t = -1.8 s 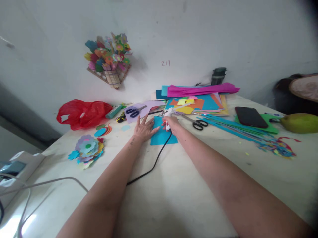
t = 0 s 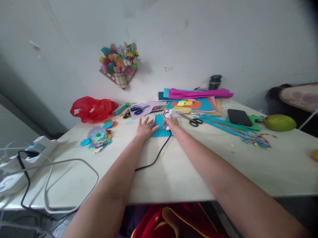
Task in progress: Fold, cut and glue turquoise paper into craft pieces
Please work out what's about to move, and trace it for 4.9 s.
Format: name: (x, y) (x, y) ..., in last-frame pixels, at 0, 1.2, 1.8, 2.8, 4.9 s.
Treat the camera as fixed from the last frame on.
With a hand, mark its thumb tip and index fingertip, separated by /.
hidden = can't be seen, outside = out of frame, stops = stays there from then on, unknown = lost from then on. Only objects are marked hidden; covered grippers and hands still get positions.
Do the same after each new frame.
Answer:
white hot glue gun: (168, 118) (166, 119) (166, 121) (166, 124) (165, 118)
left hand: (158, 127)/(157, 122) (154, 127)/(152, 121) stops

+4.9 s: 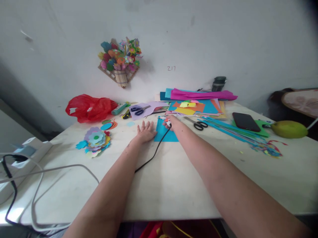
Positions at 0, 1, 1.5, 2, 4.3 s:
white hot glue gun: (168, 120) (169, 123) (170, 125) (170, 127) (170, 124)
right hand: (166, 117)/(164, 119) (166, 120)/(165, 123) (168, 123)/(167, 126) (169, 125)/(167, 128) (168, 121)/(166, 123)

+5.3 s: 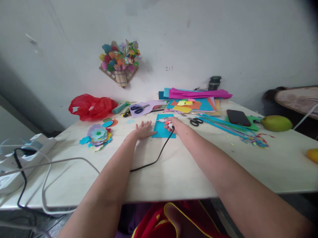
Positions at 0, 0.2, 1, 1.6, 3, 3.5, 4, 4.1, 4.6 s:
white hot glue gun: (168, 122) (168, 122) (166, 117) (165, 113) hidden (120, 112) (125, 115) (127, 117) (125, 121)
left hand: (157, 133)/(151, 121) (157, 133)/(151, 121) (157, 133)/(151, 121) (145, 118)/(146, 121) unknown

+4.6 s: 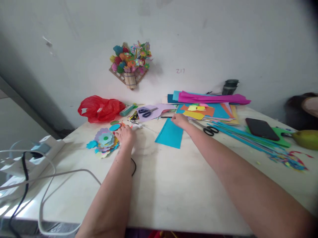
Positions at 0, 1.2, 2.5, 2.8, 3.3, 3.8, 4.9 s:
folded turquoise paper: (171, 133) (181, 129) (182, 137) stops
left hand: (133, 128)/(129, 125) (170, 128)/(165, 128) (175, 132)/(176, 128) stops
right hand: (172, 120)/(172, 121) (189, 119)/(187, 121) (175, 127)/(173, 125) (175, 129)/(172, 129) (175, 128)/(174, 131) stops

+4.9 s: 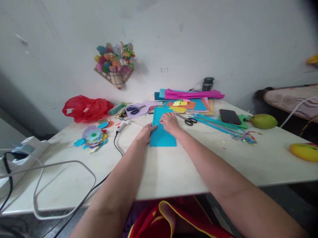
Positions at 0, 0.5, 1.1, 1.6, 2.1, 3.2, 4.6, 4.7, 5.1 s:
folded turquoise paper: (163, 126) (163, 126) (163, 126) (162, 125) (156, 122) (151, 116) (172, 110) stops
left hand: (159, 126)/(161, 122) (159, 126)/(161, 122) (160, 125)/(161, 122) (157, 124)/(158, 120) (151, 122)/(151, 117) (146, 117)/(145, 114) (152, 118)/(151, 122) stops
right hand: (161, 122)/(160, 123) (162, 121)/(161, 123) (167, 118)/(165, 119) (170, 112)/(170, 113) (171, 112)/(174, 112) (172, 123)/(169, 118) (173, 112)/(175, 112) stops

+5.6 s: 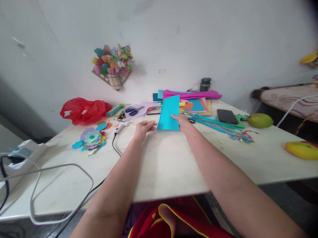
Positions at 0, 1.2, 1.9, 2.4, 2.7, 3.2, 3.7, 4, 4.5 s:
folded turquoise paper: (169, 114) (164, 124) (165, 124) (165, 124) (165, 124) (165, 124) (166, 124) (167, 124) (164, 119)
left hand: (155, 122)/(154, 122) (159, 123)/(160, 119) (162, 125)/(163, 120) (160, 124)/(162, 120) (155, 121)/(155, 124) (153, 123)/(152, 128) (161, 131)/(155, 134) (157, 131)/(155, 132) (155, 122)/(149, 119)
right hand: (170, 115)/(171, 113) (159, 121)/(158, 123) (161, 122)/(161, 123) (166, 118)/(164, 119) (162, 116)/(162, 119) (164, 126)/(168, 129) (174, 124)/(177, 121) (174, 123)/(177, 122) (176, 113)/(176, 115)

